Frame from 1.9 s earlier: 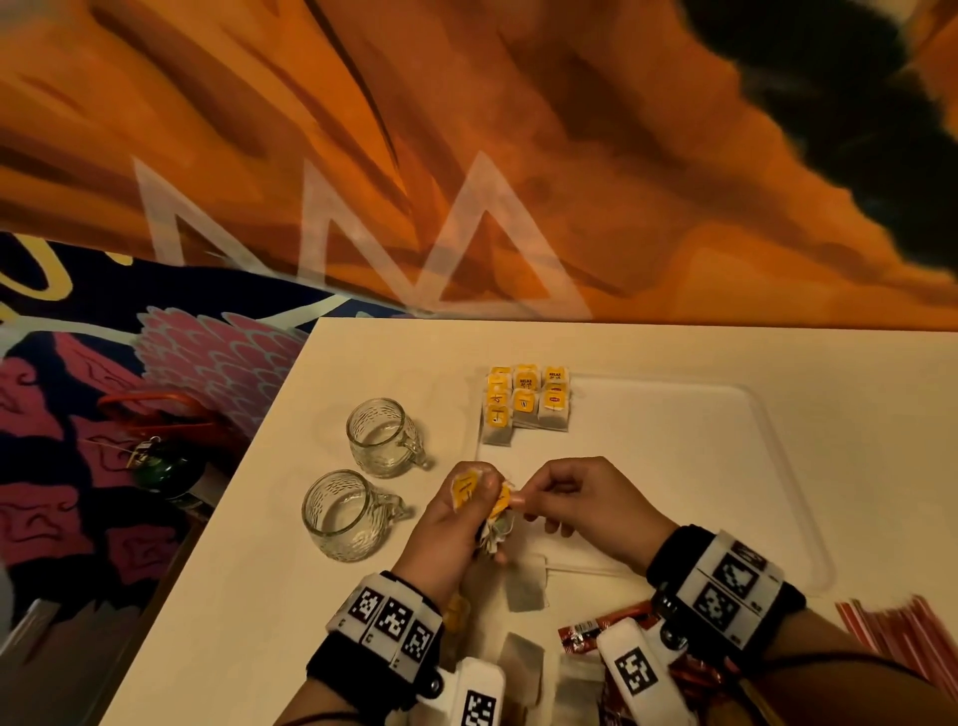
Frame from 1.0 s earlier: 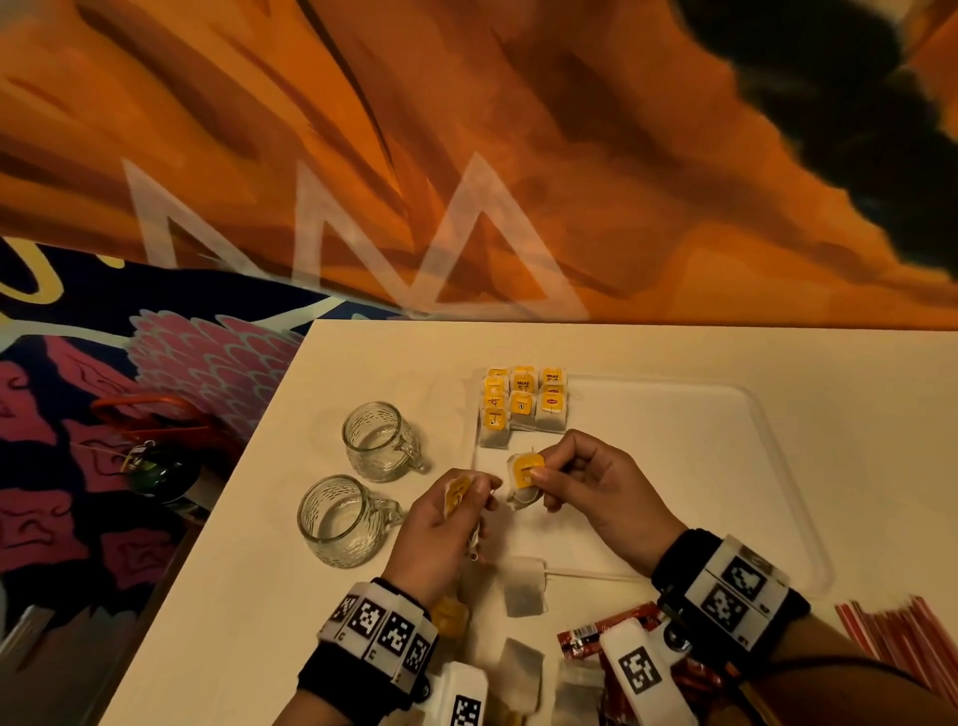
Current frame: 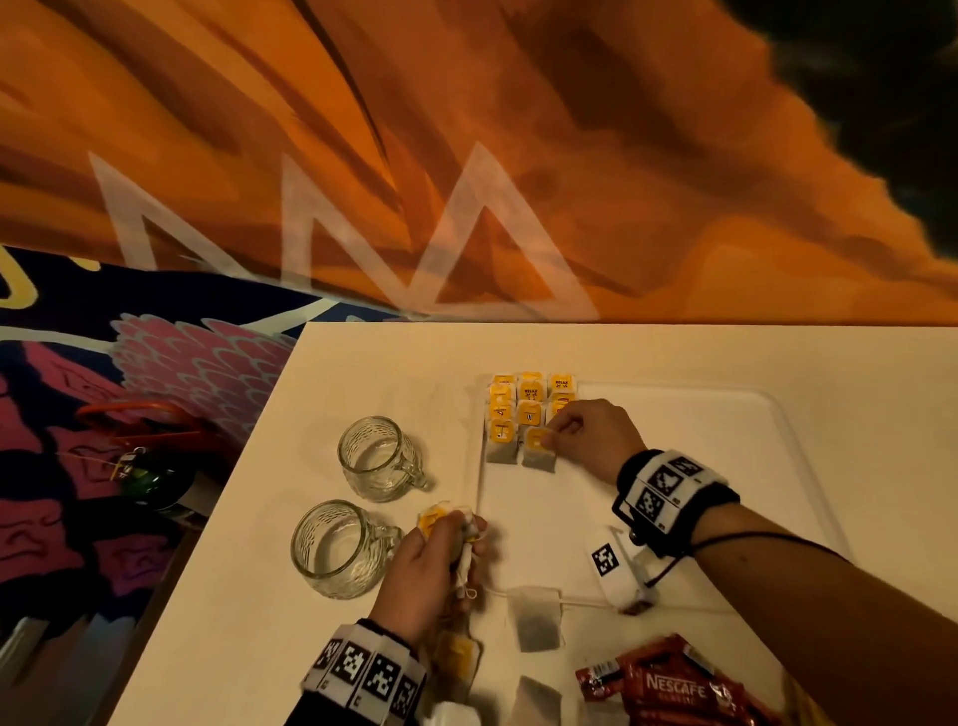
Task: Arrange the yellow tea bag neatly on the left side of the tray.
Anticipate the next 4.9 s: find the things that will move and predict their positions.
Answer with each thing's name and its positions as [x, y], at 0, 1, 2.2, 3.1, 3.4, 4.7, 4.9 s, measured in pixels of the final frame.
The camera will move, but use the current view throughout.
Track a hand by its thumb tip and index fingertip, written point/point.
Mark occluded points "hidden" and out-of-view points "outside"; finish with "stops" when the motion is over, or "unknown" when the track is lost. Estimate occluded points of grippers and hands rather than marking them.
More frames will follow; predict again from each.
bunch of yellow-tagged tea bags: [446, 528] [492, 554] [478, 529] [460, 578] [461, 564] [455, 583] hidden
yellow-tagged tea bag: hidden [502, 529] [562, 439] stops
yellow-tagged tea bag: hidden hidden hidden [545, 495] [510, 504] [500, 457] [500, 457]
yellow-tagged tea bag: hidden hidden hidden hidden hidden [532, 533] [539, 492]
left hand: [457, 513]/[491, 533] [534, 559]/[528, 572] [479, 513]/[501, 502] [491, 543]/[481, 501] [484, 546]/[495, 521] [466, 563]/[482, 529] [473, 550]/[489, 525]
right hand: [542, 439]/[551, 437] [507, 511]/[504, 508] [563, 430]/[564, 421] [552, 489]/[549, 485] [508, 486]/[509, 483] [538, 520]/[541, 520] [546, 483]/[554, 485]

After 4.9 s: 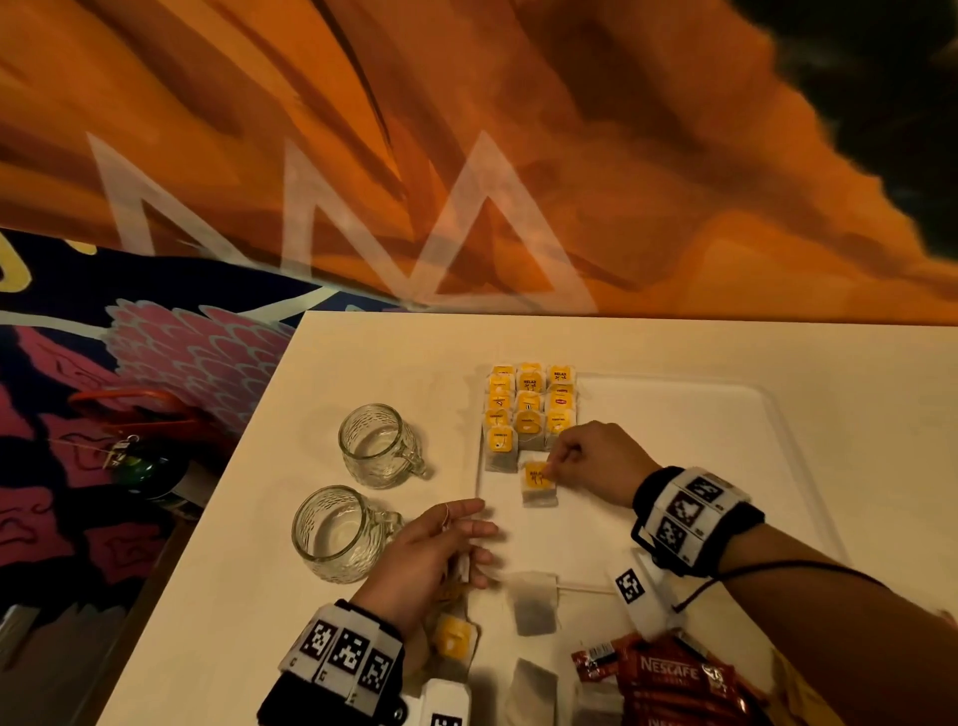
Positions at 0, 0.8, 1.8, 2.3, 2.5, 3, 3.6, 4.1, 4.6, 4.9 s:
yellow-tagged tea bag: [537, 481] [531, 447] stops
yellow-tagged tea bag: hidden [475, 537] [555, 504] [565, 451] [562, 444] stops
bunch of yellow-tagged tea bags: hidden hidden hidden hidden hidden outside outside outside [504, 677] [508, 634]
yellow-tagged tea bag: hidden hidden hidden hidden hidden [531, 717] outside outside [537, 628] [540, 606]
left hand: [472, 536]/[489, 512] [484, 520]/[503, 453] [516, 516]/[518, 515] [479, 506]/[487, 498] [470, 492]/[479, 487] [445, 657]/[449, 635] outside/[474, 710] outside/[476, 695] [506, 626]/[533, 620] [544, 631]/[541, 600]
right hand: [544, 472]/[553, 474] [488, 528]/[499, 516] [573, 502]/[574, 508] [584, 447]/[580, 453] [585, 439]/[591, 431] [541, 677]/[519, 646] outside outside/[526, 716] [548, 624]/[567, 622] [545, 615]/[574, 594]

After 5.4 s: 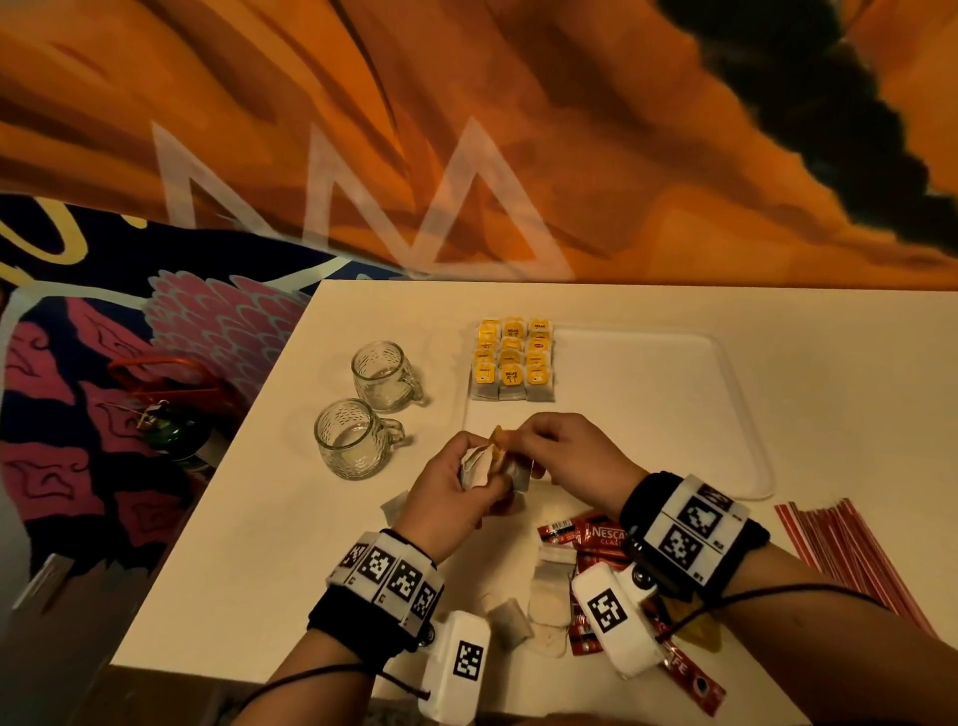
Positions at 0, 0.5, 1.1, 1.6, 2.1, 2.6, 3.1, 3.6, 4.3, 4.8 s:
bunch of yellow-tagged tea bags: [477, 467] [469, 456] [429, 432] [422, 424] [427, 418] [440, 410] [462, 401] [432, 428] [436, 420] [458, 415]
yellow-tagged tea bag: [503, 449] [500, 440] [512, 414] [481, 399] [480, 388] [479, 376] stops
yellow-tagged tea bag: hidden hidden hidden hidden [458, 410] [519, 397] [500, 397] [518, 428] [512, 394] [510, 387]
left hand: [503, 475]/[496, 457] [497, 469]/[498, 441] [437, 443]/[435, 422] [437, 438]/[437, 418] [445, 419]/[446, 407] [458, 417]/[460, 402] [486, 395]/[483, 392] [440, 426]/[445, 436] [446, 414]/[453, 416] [478, 416]/[478, 410]
right hand: [501, 433]/[510, 458] [506, 410]/[502, 437] [519, 409]/[515, 411] [480, 387]/[473, 376] [456, 385]/[458, 378] [517, 382]/[506, 391] [506, 377]/[496, 394] [528, 426]/[528, 425] [519, 388]/[530, 392] [472, 393]/[474, 395]

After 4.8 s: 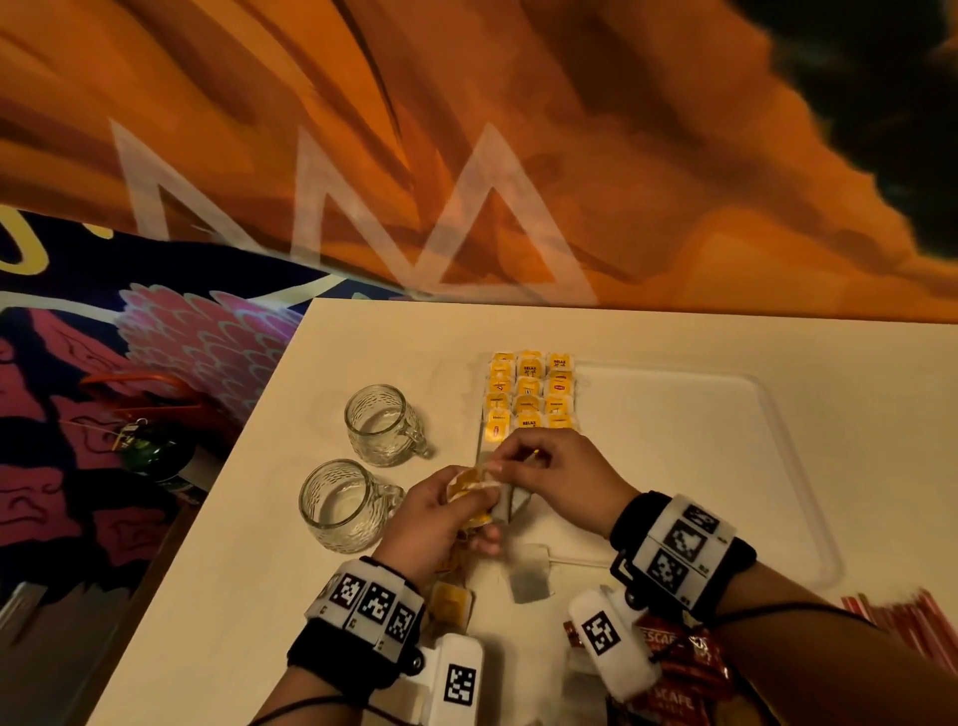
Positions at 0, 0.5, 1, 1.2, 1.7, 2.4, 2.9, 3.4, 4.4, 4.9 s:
bunch of yellow-tagged tea bags: [473, 495] [494, 517] [464, 502] [468, 482] [475, 500] [478, 510] [470, 502] [478, 486] [466, 506] [484, 507]
yellow-tagged tea bag: hidden [509, 475] [555, 458] [550, 466] [529, 484] [530, 505] [546, 479] [519, 495] [567, 458] hidden
left hand: [495, 492]/[495, 483] [516, 529]/[513, 529] [479, 489]/[474, 529] [490, 467]/[504, 480] [513, 489]/[516, 485] [506, 507]/[510, 516] [490, 492]/[497, 497] [501, 481]/[502, 509] [462, 500]/[482, 506] [503, 505]/[507, 508]
right hand: [490, 465]/[492, 468] [519, 451]/[518, 456] [554, 428]/[554, 437] [547, 433]/[544, 442] [539, 453]/[508, 466] [554, 488]/[525, 469] [540, 465]/[531, 444] [525, 491]/[514, 466] [575, 455]/[584, 448] [497, 484]/[499, 481]

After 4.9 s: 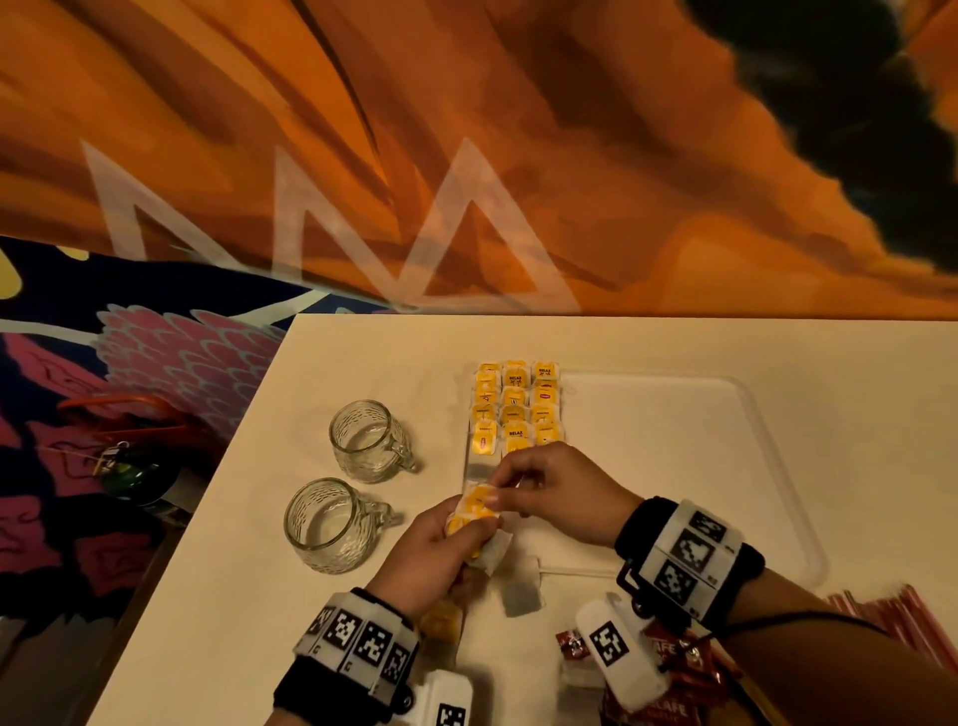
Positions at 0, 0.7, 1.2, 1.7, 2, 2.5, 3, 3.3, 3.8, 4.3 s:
bunch of yellow-tagged tea bags: [472, 521] [419, 537] [422, 513] [436, 503] hidden hidden hidden hidden hidden hidden
yellow-tagged tea bag: [484, 500] [489, 502] [481, 477] stops
yellow-tagged tea bag: hidden hidden hidden [482, 498] [491, 510] [508, 491] [521, 476] [520, 470] [520, 478] [520, 478]
yellow-tagged tea bag: hidden hidden hidden hidden [435, 507] [447, 523] [438, 521] [457, 514] [535, 540] [561, 481]
left hand: [491, 518]/[495, 520] [431, 532]/[447, 527] [441, 500]/[446, 490] [482, 505]/[473, 488] [480, 501]/[474, 505] [496, 530]/[489, 532] [449, 520]/[469, 496] [461, 510]/[472, 510] [495, 526]/[491, 522] [467, 514]/[467, 514]
right hand: [484, 498]/[486, 494] [483, 489]/[488, 481] [477, 473]/[459, 451] [493, 491]/[495, 495] [501, 492]/[503, 489] [500, 537]/[506, 533] [522, 465]/[532, 471] [500, 468]/[507, 452] [534, 532]/[536, 534] [561, 471]/[567, 468]

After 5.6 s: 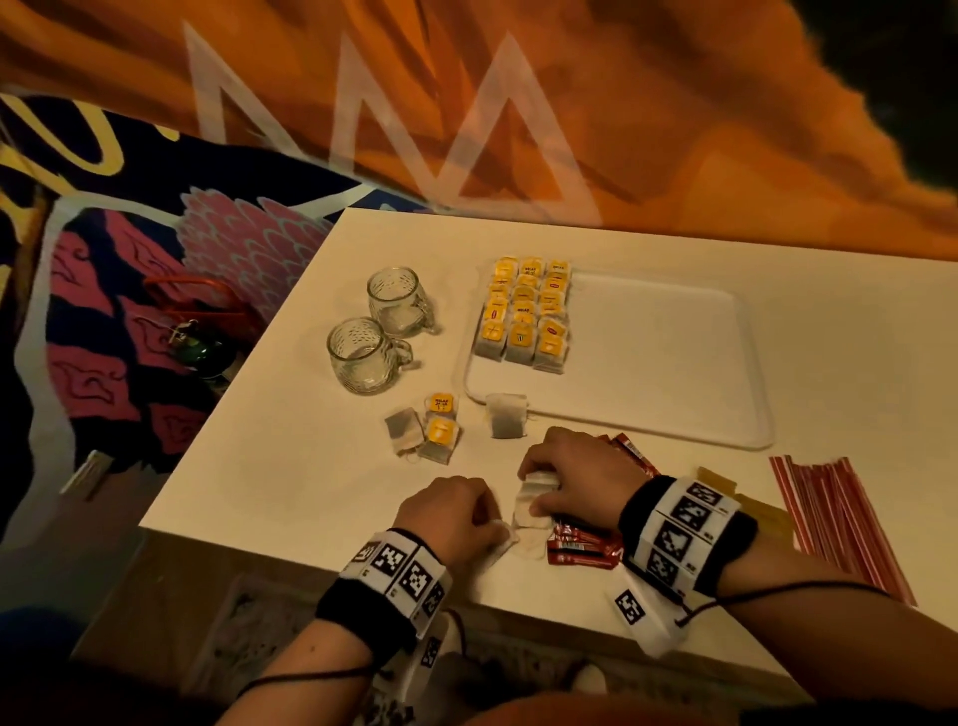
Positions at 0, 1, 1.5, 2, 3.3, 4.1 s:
yellow-tagged tea bag: [501, 539] [460, 468] [445, 433] [461, 437] [457, 440] [437, 444]
yellow-tagged tea bag: [534, 503] [527, 501] [513, 470] [498, 438] [478, 437] [461, 445]
left hand: [510, 527]/[494, 514] [465, 482]/[476, 464] [451, 441]/[447, 457] [464, 444]/[475, 449] [471, 431]/[482, 443] [451, 434]/[458, 445]
right hand: [527, 512]/[519, 474] [537, 521]/[507, 483] [518, 508]/[513, 503] [507, 431]/[505, 432] [488, 435]/[497, 428] [522, 462]/[536, 442]

